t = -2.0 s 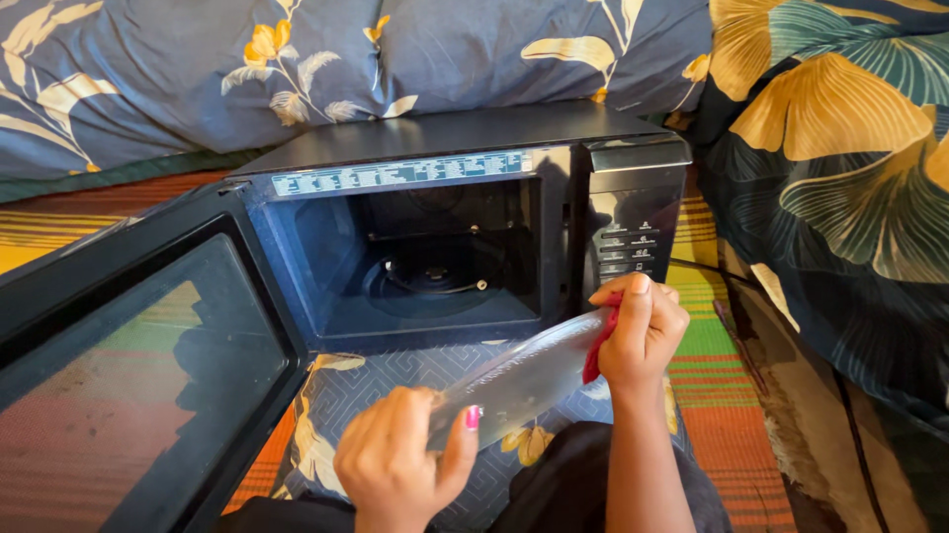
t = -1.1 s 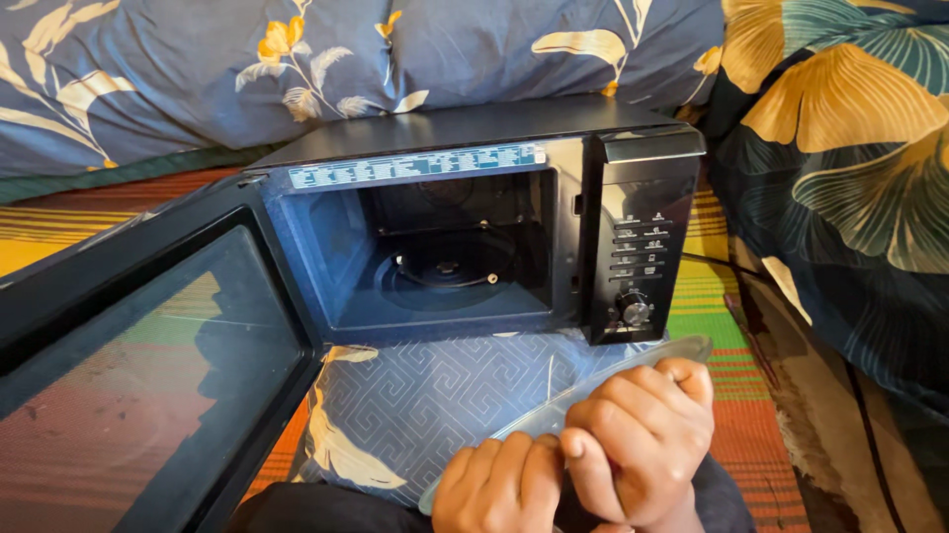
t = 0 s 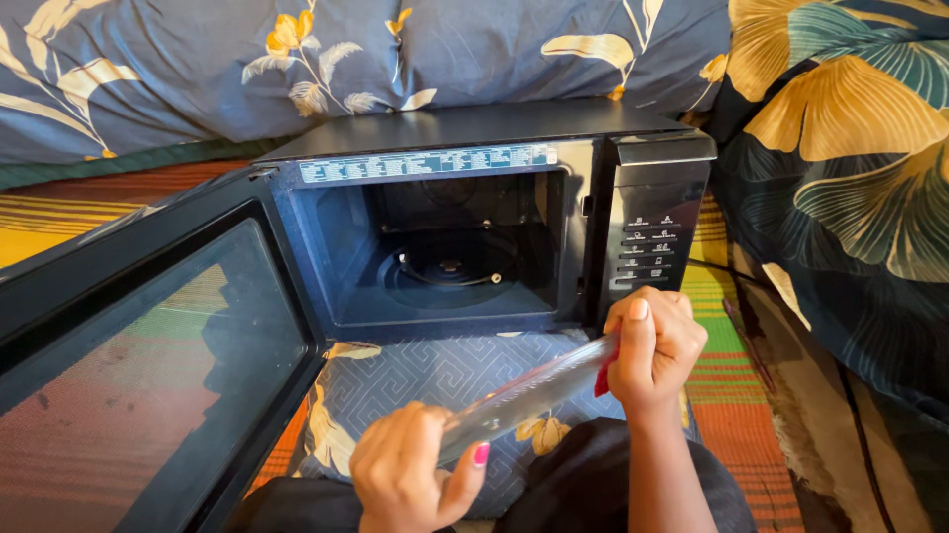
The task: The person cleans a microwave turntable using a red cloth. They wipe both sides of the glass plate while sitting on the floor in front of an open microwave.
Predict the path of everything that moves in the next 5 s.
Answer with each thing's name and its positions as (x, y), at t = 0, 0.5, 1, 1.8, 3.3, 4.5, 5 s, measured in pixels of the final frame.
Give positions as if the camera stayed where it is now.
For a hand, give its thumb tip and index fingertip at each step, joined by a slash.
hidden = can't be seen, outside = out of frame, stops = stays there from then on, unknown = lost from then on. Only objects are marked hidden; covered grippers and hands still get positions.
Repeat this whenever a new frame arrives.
round glass turntable plate: (519, 397) (500, 423) (554, 438) (534, 359) (550, 419) (519, 380) (517, 380)
red cloth: (603, 376) (610, 395) (634, 438) (608, 349) (610, 415) (596, 366) (600, 364)
left hand: (483, 434)/(445, 423) (429, 467)/(405, 449) (571, 478)/(539, 442) (549, 356)/(502, 342) (604, 482)/(518, 455) (531, 386)/(481, 381) (490, 392)/(448, 391)
right hand: (638, 299)/(614, 326) (656, 313)/(621, 341) (599, 393)/(600, 392) (638, 266)/(614, 286) (644, 340)/(631, 363) (616, 295)/(614, 323) (634, 287)/(618, 317)

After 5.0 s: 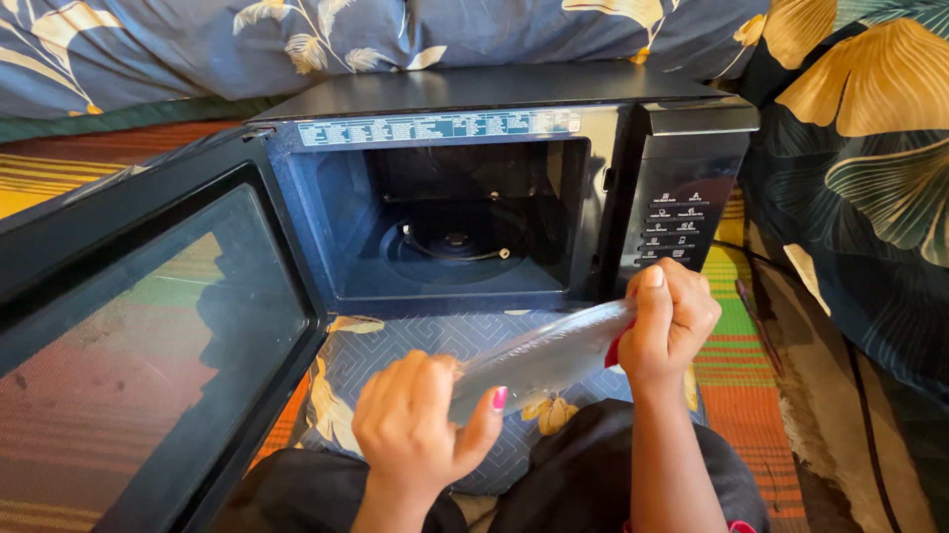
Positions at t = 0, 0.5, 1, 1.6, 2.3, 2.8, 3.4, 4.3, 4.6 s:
round glass turntable plate: (526, 366) (497, 397) (559, 400) (543, 349) (544, 354) (505, 359) (555, 407) (546, 396) (545, 389)
red cloth: (614, 351) (607, 382) (620, 407) (620, 341) (645, 332) (614, 340) (643, 396) (624, 380) (636, 369)
left hand: (498, 379)/(453, 376) (406, 429)/(386, 421) (587, 405)/(536, 410) (551, 345)/(503, 352) (512, 334)/(475, 351) (416, 352)/(397, 369) (541, 413)/(491, 447) (533, 419)/(487, 417) (519, 401)/(481, 400)
right hand: (654, 271)/(635, 301) (646, 294)/(626, 330) (586, 362)/(605, 373) (642, 269)/(627, 295) (692, 258)/(656, 285) (652, 263)/(624, 287) (686, 336)/(674, 326) (649, 346)/(634, 349) (676, 322)/(649, 329)

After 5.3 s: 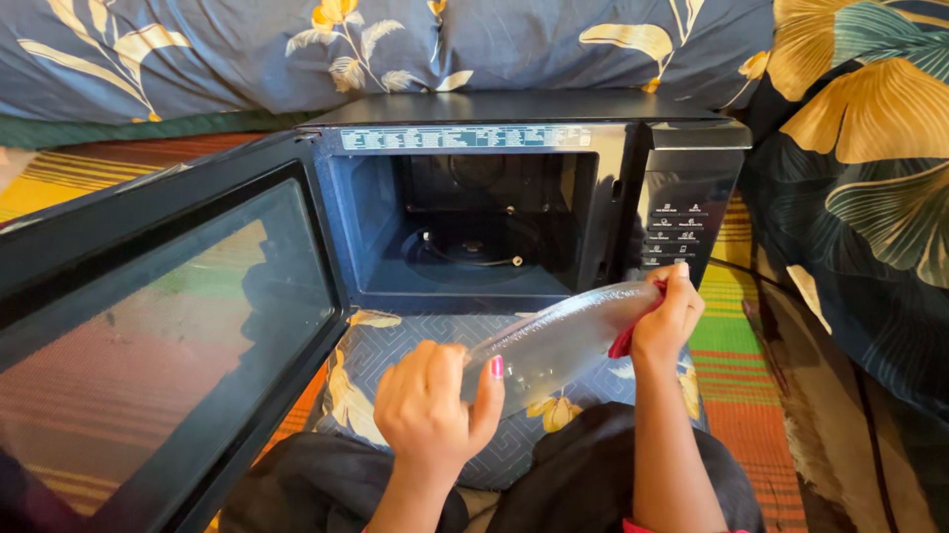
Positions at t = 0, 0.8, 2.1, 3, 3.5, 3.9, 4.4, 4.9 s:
round glass turntable plate: (546, 352) (598, 383) (526, 345) (527, 398) (602, 432) (579, 420) (545, 374) (519, 359)
red cloth: (632, 329) (674, 371) (613, 321) (622, 354) (709, 393) (668, 373) (624, 352) (612, 339)
left hand: (495, 356)/(463, 364) (624, 398)/(572, 400) (485, 362)/(455, 358) (455, 443)/(427, 436) (574, 469)/(546, 431) (573, 447)/(546, 415) (522, 401)/(487, 389) (465, 377)/(432, 367)
right hand: (689, 267)/(650, 289) (692, 350)/(695, 334) (639, 283)/(623, 291) (666, 282)/(631, 305) (748, 356)/(709, 377) (638, 367)/(633, 380) (667, 289)/(639, 307) (656, 276)/(631, 291)

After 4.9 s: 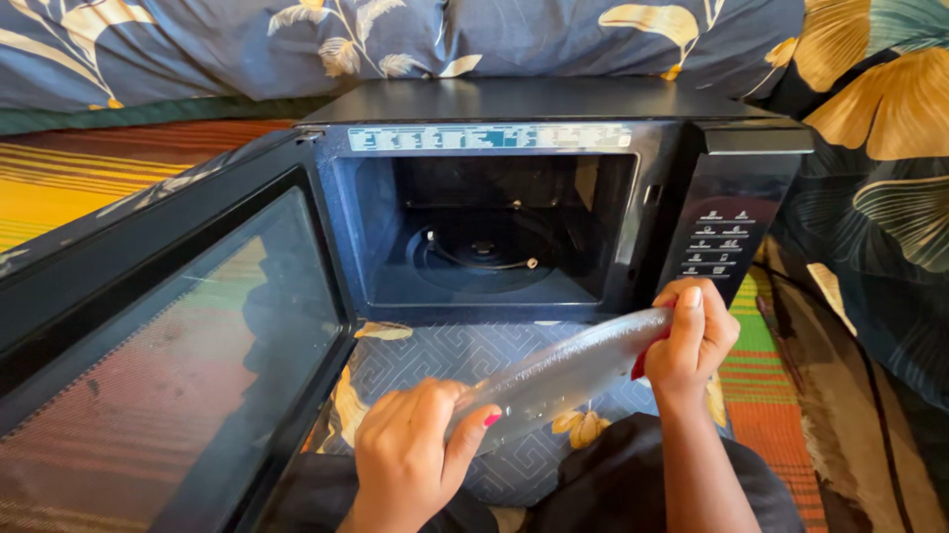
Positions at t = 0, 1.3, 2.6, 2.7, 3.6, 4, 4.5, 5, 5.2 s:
round glass turntable plate: (552, 382) (483, 360) (498, 369) (501, 370) (493, 364) stops
red cloth: (645, 355) (547, 345) (597, 312) (601, 312) (511, 370) (586, 314) (484, 395) (568, 316) (555, 324)
left hand: (497, 407)/(461, 397) (420, 376)/(399, 372) (435, 397)/(409, 388) (442, 400)/(415, 394) (453, 395)/(407, 392) (459, 398)/(409, 398) (448, 394)/(400, 391) (461, 403)/(405, 400) (470, 416)/(412, 405)
right hand: (694, 290)/(664, 303) (508, 381)/(559, 331) (570, 327)/(622, 284) (571, 329)/(625, 286) (481, 403)/(511, 359) (562, 331)/(601, 291) (456, 438)/(469, 399) (545, 343)/(576, 294) (535, 364)/(560, 307)

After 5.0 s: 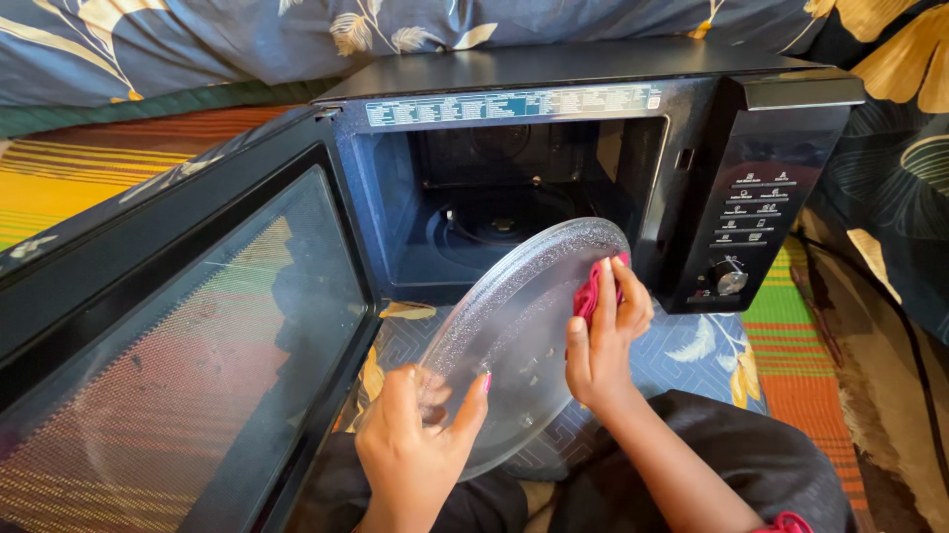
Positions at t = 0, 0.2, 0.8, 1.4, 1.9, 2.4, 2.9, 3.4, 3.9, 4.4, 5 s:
round glass turntable plate: (519, 346) (520, 345) (542, 350) (575, 382) (612, 371) (565, 356) (584, 392) (630, 436) (630, 431) (624, 425) (612, 413)
red cloth: (595, 290) (583, 298) (552, 348) (668, 301) (613, 407) (676, 322) (690, 379) (760, 405) (688, 464) (649, 471) (684, 404)
left hand: (487, 381)/(431, 378) (497, 393)/(438, 384) (515, 431)/(455, 399) (567, 468)/(501, 449) (572, 473)/(518, 456) (503, 400)/(461, 394) (523, 426)/(479, 419) (600, 503)/(552, 510) (568, 475)/(545, 502) (566, 474)/(517, 468) (590, 467)/(516, 463)
right hand: (571, 319)/(603, 267) (562, 340)/(587, 280) (536, 374)/(550, 338) (648, 340)/(659, 285) (573, 487)/(556, 443) (697, 283)/(674, 263) (728, 312)/(700, 308) (703, 463)/(683, 439) (598, 486)/(598, 481) (633, 487)/(635, 488) (609, 461)/(607, 453)

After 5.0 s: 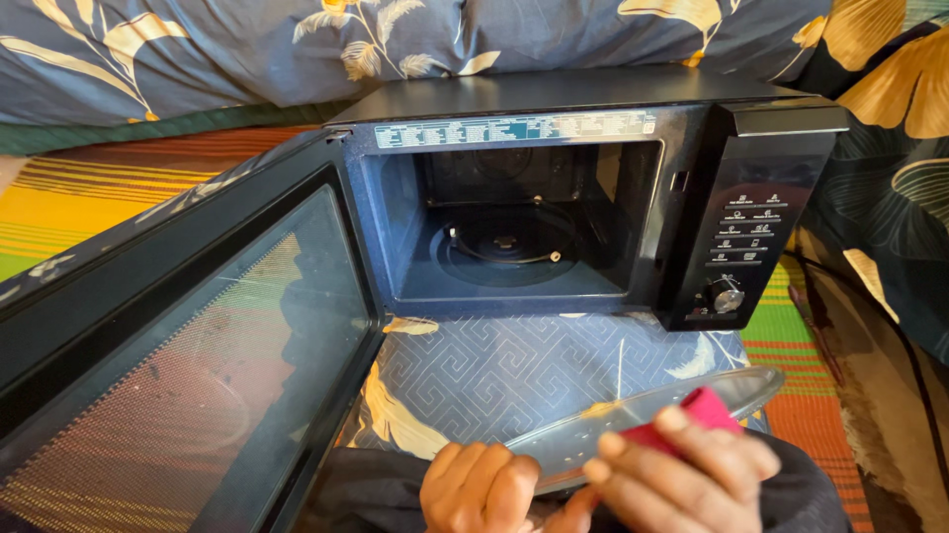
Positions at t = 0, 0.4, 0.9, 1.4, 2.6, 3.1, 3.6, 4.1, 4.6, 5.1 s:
round glass turntable plate: (615, 429) (605, 428) (582, 396) (566, 376) (580, 422) (600, 392) (614, 390) (603, 384) (631, 435) (623, 424)
red cloth: (685, 420) (673, 432) (677, 379) (667, 365) (634, 408) (705, 336) (719, 328) (698, 333) (759, 398) (738, 393)
left hand: (594, 484)/(521, 480) (577, 477)/(512, 465) (510, 422)/(476, 415) (483, 401)/(453, 393) (592, 496)/(527, 452) (567, 466)/(513, 437) (572, 475)/(516, 448) (558, 471)/(506, 442) (579, 513)/(521, 456) (576, 494)/(519, 463)
right hand: (613, 477)/(610, 470) (710, 396)/(700, 371) (730, 329)/(703, 323) (731, 318)/(697, 320) (644, 383)/(622, 365) (772, 304)/(701, 297) (803, 299)/(725, 292) (768, 290)/(705, 297) (801, 376)/(747, 379) (776, 371)/(720, 355)

